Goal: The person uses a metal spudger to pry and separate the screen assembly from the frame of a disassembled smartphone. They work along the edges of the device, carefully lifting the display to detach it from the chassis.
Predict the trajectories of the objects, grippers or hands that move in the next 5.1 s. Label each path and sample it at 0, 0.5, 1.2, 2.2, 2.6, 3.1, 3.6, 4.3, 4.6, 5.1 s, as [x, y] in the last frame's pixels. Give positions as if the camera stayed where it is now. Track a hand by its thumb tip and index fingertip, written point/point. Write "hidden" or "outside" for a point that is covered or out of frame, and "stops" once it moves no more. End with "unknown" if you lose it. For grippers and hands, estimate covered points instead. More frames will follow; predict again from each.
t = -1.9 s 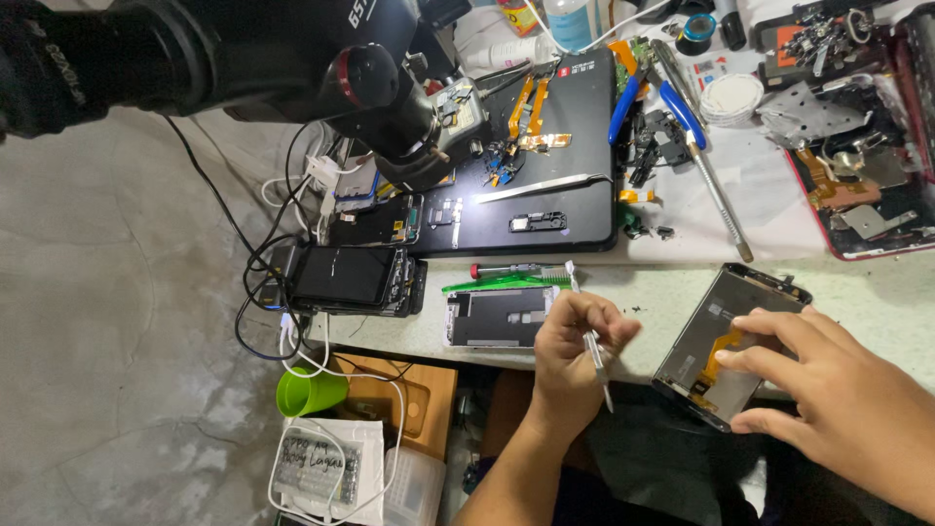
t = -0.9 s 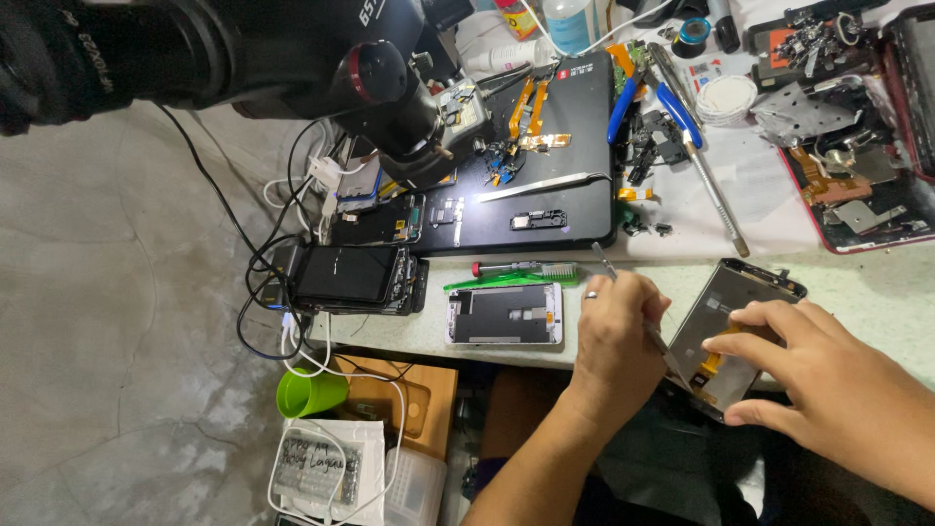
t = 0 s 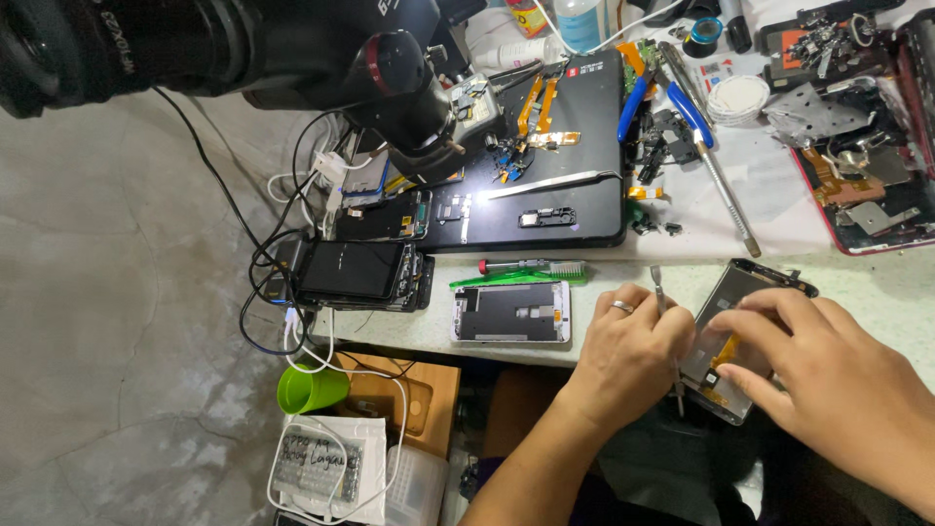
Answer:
metal spudger: [669, 342] [662, 320] [621, 302] [620, 421] [638, 388] [646, 449] [676, 418] [679, 375] [589, 360] [631, 398]
black phone screen assembly with orange flex cable: [745, 342] [740, 340] [738, 340] [740, 348] [740, 345] [738, 348] [741, 349] [742, 347] [738, 349] [722, 357]
left hand: [678, 335]/[677, 337] [667, 312]/[673, 313] [633, 286]/[638, 304] [637, 412]/[640, 406] [664, 388]/[647, 381] [690, 462]/[651, 458] [729, 425]/[715, 398] [719, 387]/[723, 356] [634, 352]/[633, 340] [659, 374]/[655, 365]
right hand: [729, 375]/[726, 329] [729, 378]/[712, 334] [728, 379]/[710, 337] [735, 386]/[718, 350] [733, 386]/[716, 341] [734, 387]/[717, 346] [732, 391]/[691, 313] [757, 379]/[733, 339] [745, 364]/[727, 349] [700, 390]/[702, 331]

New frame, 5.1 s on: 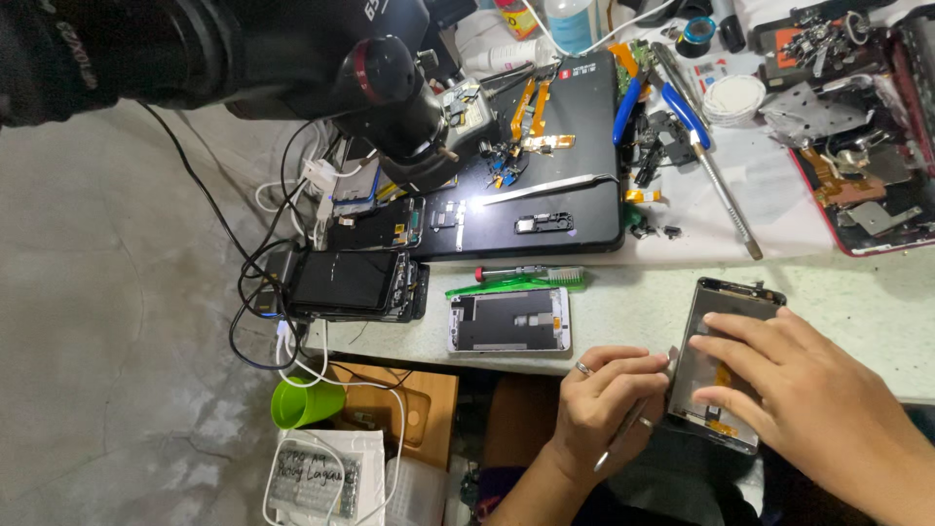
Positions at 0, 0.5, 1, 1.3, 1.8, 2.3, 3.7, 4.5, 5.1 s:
metal spudger: [636, 411] [645, 397] [648, 394] [651, 395] [647, 401] [657, 395] [657, 389] [656, 383] [659, 373]
left hand: [664, 385]/[659, 376] [666, 378]/[669, 366] [670, 375]/[670, 363] [672, 375]/[671, 361] [671, 379]/[670, 370] [681, 378]/[677, 362] [679, 374]/[677, 358] [674, 378]/[679, 356] [681, 361]/[678, 348]

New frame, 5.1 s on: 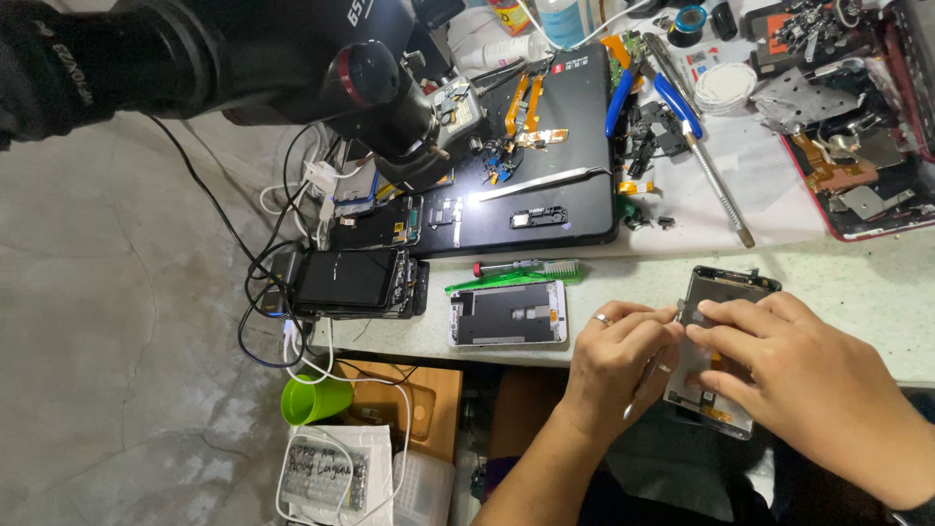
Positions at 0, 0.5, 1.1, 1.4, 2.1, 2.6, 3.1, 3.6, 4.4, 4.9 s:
metal spudger: [652, 362] [655, 362] [645, 379] [643, 385] [631, 317] [660, 309] [644, 306] [622, 316] [560, 309] [630, 359]
left hand: [673, 350]/[670, 337] [680, 346]/[674, 337] [669, 368]/[664, 359] [663, 368]/[662, 356] [661, 319]/[651, 303] [666, 318]/[664, 312] [650, 311]/[651, 296] [637, 308]/[633, 294] [586, 298]/[571, 286] [657, 368]/[641, 348]
right hand: [706, 383]/[694, 336] [713, 391]/[701, 331] [693, 411]/[683, 346] [689, 409]/[680, 349] [702, 413]/[689, 363] [699, 405]/[688, 362] [694, 411]/[688, 367] [678, 412]/[683, 357] [680, 410]/[684, 360] [687, 409]/[685, 356]

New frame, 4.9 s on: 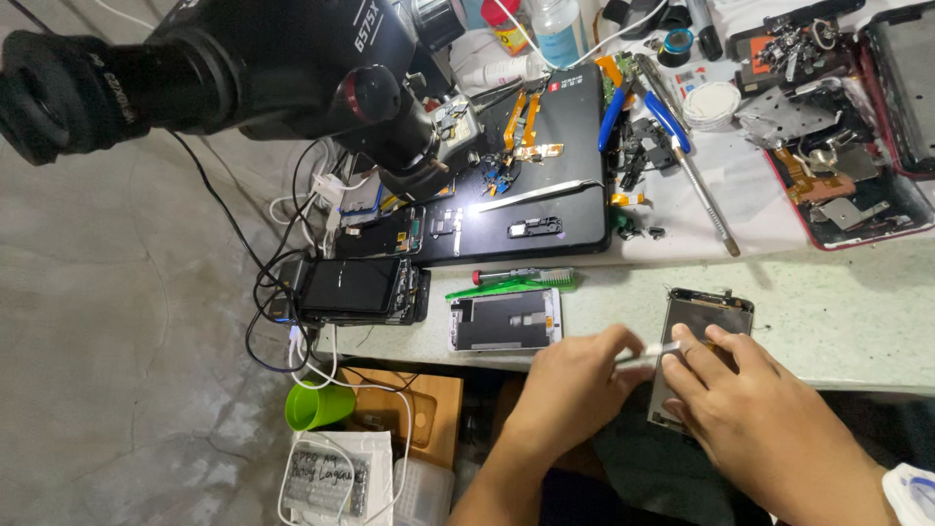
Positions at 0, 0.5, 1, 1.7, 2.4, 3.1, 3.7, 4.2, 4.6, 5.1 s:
metal spudger: [621, 362] [657, 307] [623, 331] [601, 328] [625, 361] [627, 363] [627, 354] [622, 349] [636, 367] [622, 349]
left hand: [646, 370]/[632, 351] [662, 312]/[661, 293] [642, 331]/[631, 325] [604, 308]/[640, 308] [643, 353]/[649, 334] [648, 354]/[653, 329] [645, 350]/[650, 324] [641, 348]/[647, 328] [652, 359]/[656, 330] [649, 340]/[652, 325]
right hand: [677, 412]/[675, 359] [680, 413]/[685, 379] [678, 415]/[676, 363] [677, 417]/[681, 344] [692, 426]/[678, 348] [691, 426]/[680, 352] [695, 425]/[682, 356] [692, 428]/[684, 354] [705, 427]/[694, 362] [693, 427]/[687, 355]

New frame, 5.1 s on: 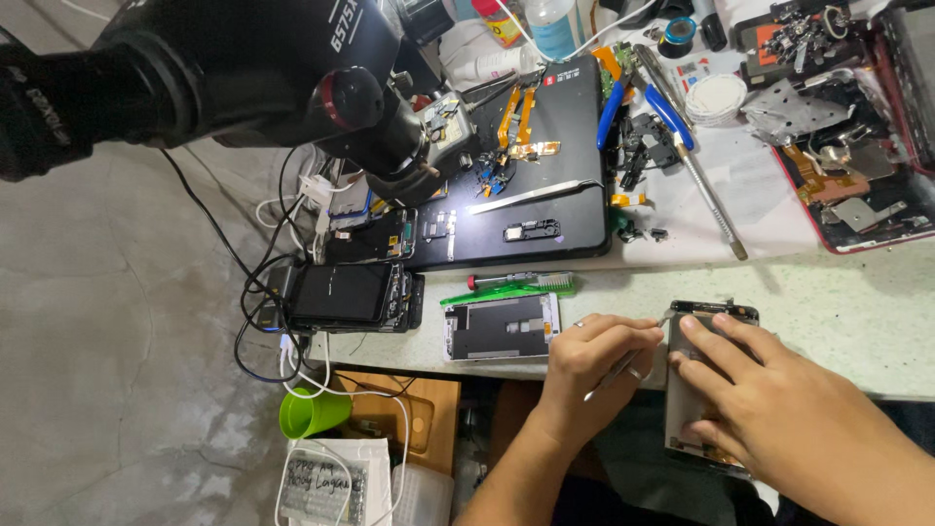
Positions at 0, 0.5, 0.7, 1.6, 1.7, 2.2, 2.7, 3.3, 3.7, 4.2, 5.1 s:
metal spudger: [625, 361] [645, 378] [650, 381] [645, 365] [620, 346] [650, 380] [633, 364] [629, 349] [648, 365] stops
left hand: [653, 351]/[656, 336] [665, 365]/[675, 341] [665, 359]/[669, 337] [666, 345]/[665, 333] [650, 330]/[644, 320] [677, 357]/[672, 343] [662, 351]/[659, 340] [659, 332]/[653, 321] [668, 347]/[671, 329] [666, 361]/[660, 345] [669, 349]/[663, 339]

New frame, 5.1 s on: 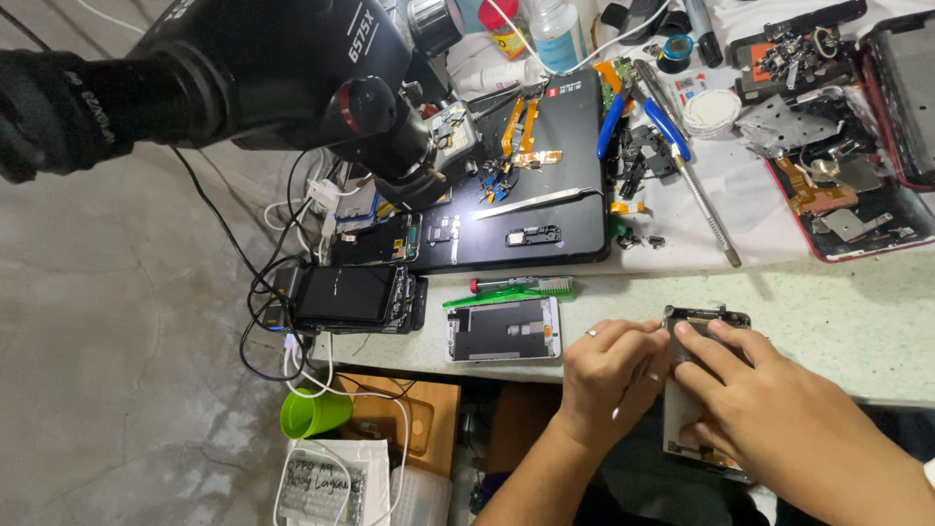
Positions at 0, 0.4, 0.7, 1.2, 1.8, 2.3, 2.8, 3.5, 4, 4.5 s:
black phone screen assembly with orange flex cable: [707, 390] [707, 389] [706, 390] [706, 389] [705, 386] [707, 388] [707, 386] [715, 377] [735, 355] [737, 355]
right hand: [693, 435]/[685, 369] [692, 434]/[684, 367] [693, 435]/[682, 365] [694, 436]/[685, 364] [690, 432]/[682, 364] [687, 429]/[685, 365] [680, 435]/[680, 357] [676, 425]/[690, 342] [725, 411]/[712, 365] [724, 410]/[715, 369]

